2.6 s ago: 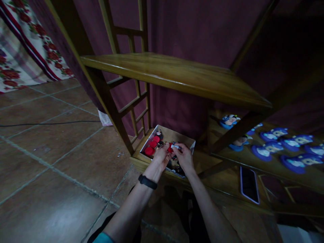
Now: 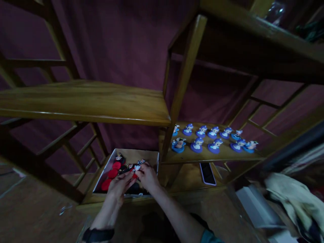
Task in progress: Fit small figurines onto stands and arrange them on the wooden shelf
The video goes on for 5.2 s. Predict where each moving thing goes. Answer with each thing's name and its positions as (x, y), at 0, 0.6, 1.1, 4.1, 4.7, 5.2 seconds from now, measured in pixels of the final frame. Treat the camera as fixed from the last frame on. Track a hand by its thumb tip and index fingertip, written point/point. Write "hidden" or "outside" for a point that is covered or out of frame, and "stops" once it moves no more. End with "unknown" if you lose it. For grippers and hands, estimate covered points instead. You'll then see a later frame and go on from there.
red round stand: (134, 174) (134, 169) (132, 174) (133, 170) (134, 170) (131, 168)

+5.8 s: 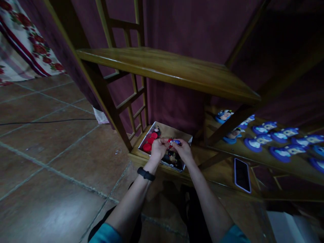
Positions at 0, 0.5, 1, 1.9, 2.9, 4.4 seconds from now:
purple and white figurine: (176, 142) (165, 137) (174, 142) (176, 145) hidden (171, 140)
left hand: (171, 144)/(172, 142) (163, 139)/(161, 137) (170, 148)/(174, 141) (169, 149)/(174, 142) (171, 150)/(176, 141) (170, 145)/(167, 142)

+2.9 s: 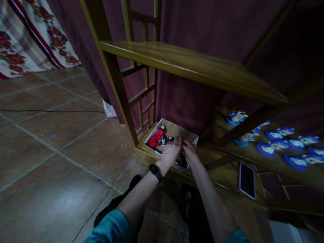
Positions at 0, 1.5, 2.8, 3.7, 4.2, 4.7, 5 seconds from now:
left hand: (176, 148)/(182, 139) (175, 143)/(173, 139) (174, 144)/(173, 140) (175, 144)/(173, 141) (177, 143)/(175, 141) (177, 143)/(176, 141) (179, 144)/(178, 141)

